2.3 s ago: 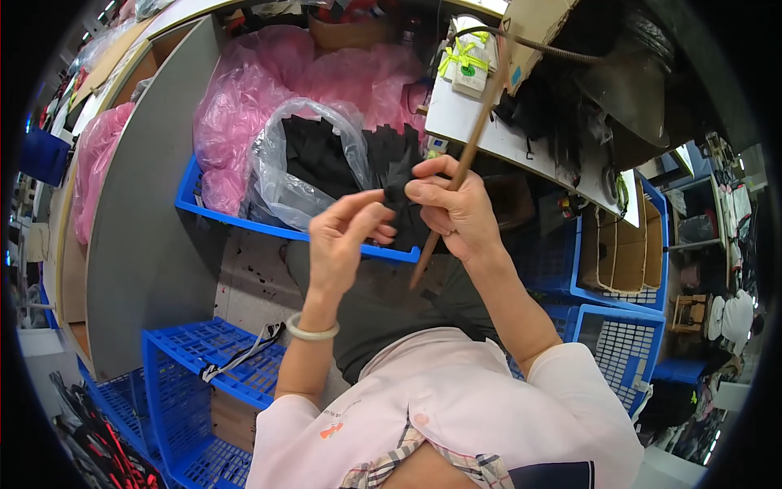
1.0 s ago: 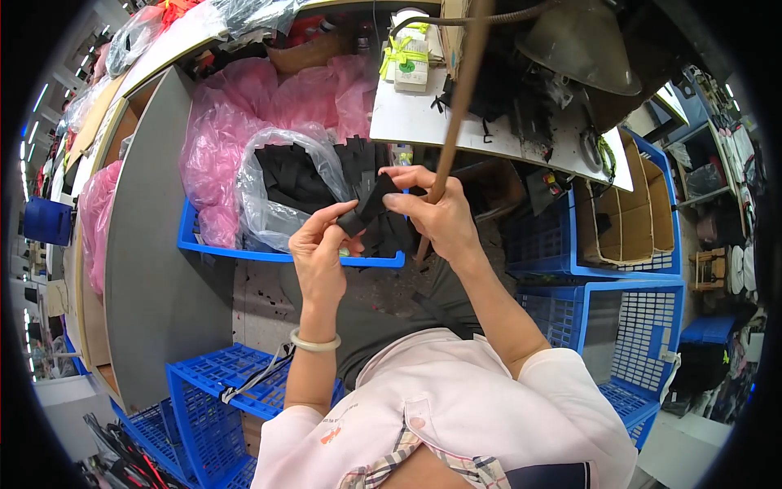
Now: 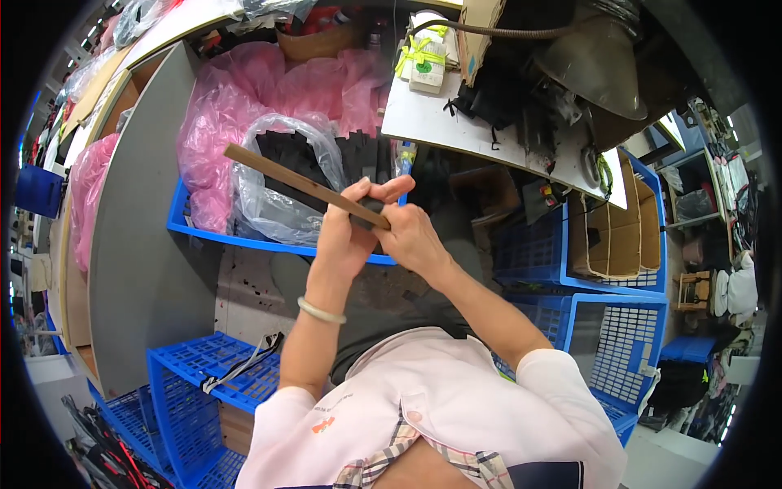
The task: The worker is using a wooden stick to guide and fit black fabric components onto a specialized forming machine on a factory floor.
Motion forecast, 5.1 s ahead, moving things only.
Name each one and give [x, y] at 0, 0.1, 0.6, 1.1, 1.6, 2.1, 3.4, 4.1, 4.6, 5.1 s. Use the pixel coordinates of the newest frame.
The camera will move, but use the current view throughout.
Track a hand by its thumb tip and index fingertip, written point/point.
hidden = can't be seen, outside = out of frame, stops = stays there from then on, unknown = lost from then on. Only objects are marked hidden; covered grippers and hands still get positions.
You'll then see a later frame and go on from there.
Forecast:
wooden stick: [336, 199] [359, 169] [340, 205] [379, 176] [411, 178] [433, 164] [377, 200] [419, 160] [328, 205] [327, 206]
black fabric strip: [368, 210] [363, 198] [370, 206] [368, 215] [367, 205] [378, 193] [373, 194] [368, 168] [367, 179] [333, 174]
left hand: [358, 179]/[376, 194] [349, 164]/[382, 174] [370, 183]/[397, 184] [337, 173]/[351, 202] [338, 168]/[362, 204] [358, 149]/[381, 180] [349, 149]/[359, 179] [327, 123]/[358, 155] [350, 126]/[357, 162] [308, 136]/[323, 162]
right hand: [371, 224]/[380, 231] [367, 205]/[369, 221] [371, 216]/[380, 221] [373, 227]/[379, 239] [373, 214]/[372, 219] [390, 203]/[402, 223] [386, 213]/[382, 208] [392, 231]/[364, 192] [384, 219]/[378, 196] [380, 236]/[368, 187]

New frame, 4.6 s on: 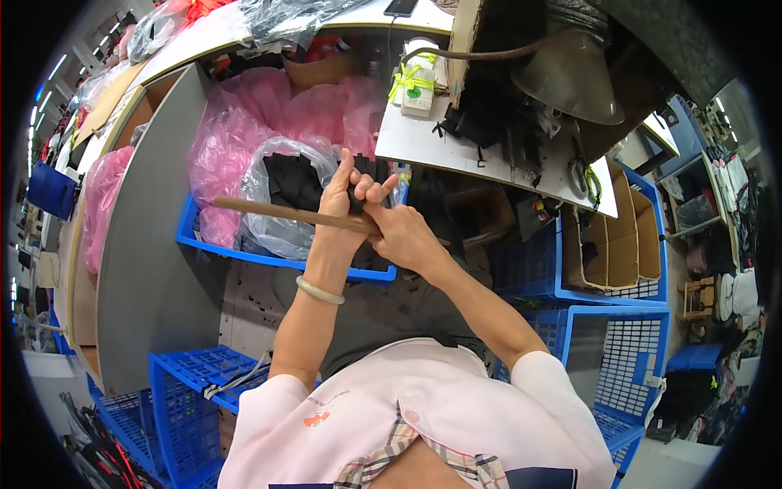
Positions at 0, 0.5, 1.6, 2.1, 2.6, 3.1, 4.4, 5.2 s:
wooden stick: [324, 220] [323, 221] [344, 184] [333, 220] [358, 155] [351, 191] [262, 161] [505, 154]
black fabric strip: [358, 196] [329, 192] [324, 167] [272, 186] [330, 210] [310, 222] [250, 183] [382, 194]
left hand: [343, 148]/[349, 180] [307, 157]/[320, 181] [331, 158]/[334, 189] [293, 161]/[310, 188] [351, 223]/[329, 236] [285, 226]/[299, 211] [256, 169]/[267, 169] [396, 154]/[393, 168]
right hand: [375, 233]/[369, 212] [371, 248]/[359, 204] [368, 229]/[368, 227] [407, 266]/[412, 261] [335, 192]/[341, 184] [329, 211]/[337, 219] [295, 198]/[292, 177] [440, 194]/[438, 179]

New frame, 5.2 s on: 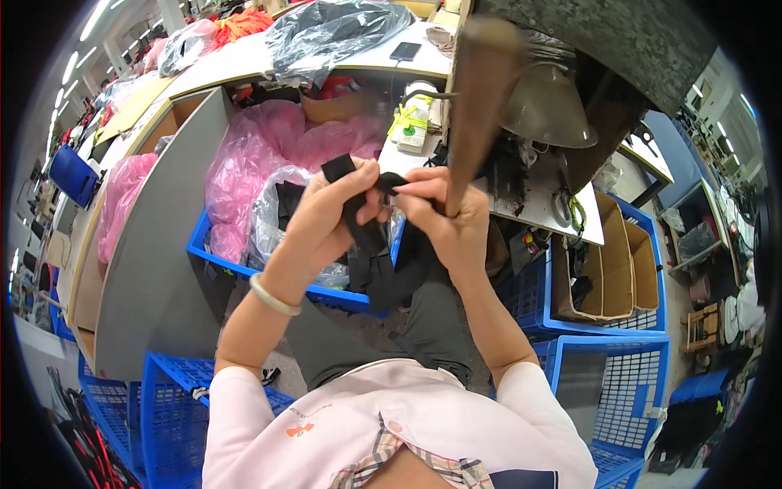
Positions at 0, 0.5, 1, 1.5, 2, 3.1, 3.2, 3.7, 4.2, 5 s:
wooden stick: [462, 171] [352, 249] [334, 262] [326, 254] [345, 254] [361, 190] [374, 180] [378, 196] [392, 225] [419, 177]
black fabric strip: [360, 202] [353, 208] [330, 207] [331, 216] [340, 190] [354, 267] [360, 259] [370, 259] hidden hidden
left hand: [371, 170]/[370, 182] [344, 179]/[348, 179] [320, 175]/[330, 174] [314, 173]/[321, 169] [355, 180]/[363, 179] [368, 243]/[386, 251] [363, 244]/[381, 254] [373, 251]/[378, 259] [391, 213]/[403, 210] [441, 171]/[441, 165]
right hand: [407, 204]/[406, 193] [397, 226]/[397, 218] [365, 240]/[365, 230] [356, 258]/[354, 237] [364, 252]/[364, 227] [349, 217]/[354, 219] [353, 208]/[357, 209] [383, 219]/[388, 222] [407, 229]/[407, 220] [459, 138]/[463, 142]

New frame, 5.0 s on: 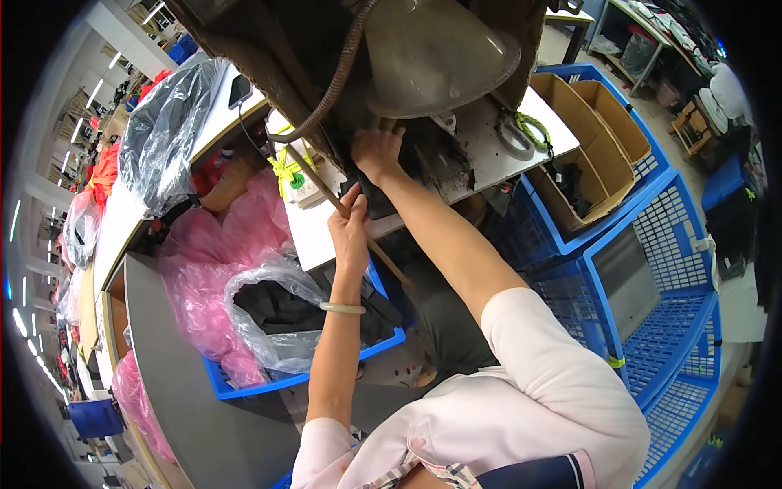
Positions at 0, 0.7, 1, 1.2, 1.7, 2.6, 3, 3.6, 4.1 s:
wooden stick: [348, 218] [356, 220] [364, 199] [359, 223] [352, 196] [362, 211] [368, 212] [346, 281] [384, 258]
left hand: [365, 197]/[361, 184] [377, 192]/[357, 181] [378, 173]/[365, 169] [369, 195]/[360, 187] [353, 172]/[352, 170] [354, 177]/[350, 183] [368, 175]/[362, 185] [277, 263]/[303, 265] [355, 266]/[364, 260]
right hand: [359, 136]/[368, 134] [370, 129]/[375, 123] [368, 156]/[373, 138] [373, 158]/[374, 139] [375, 157]/[373, 145] [367, 159]/[366, 149] [367, 129]/[382, 118] [418, 283]/[412, 269] [430, 294]/[432, 310]

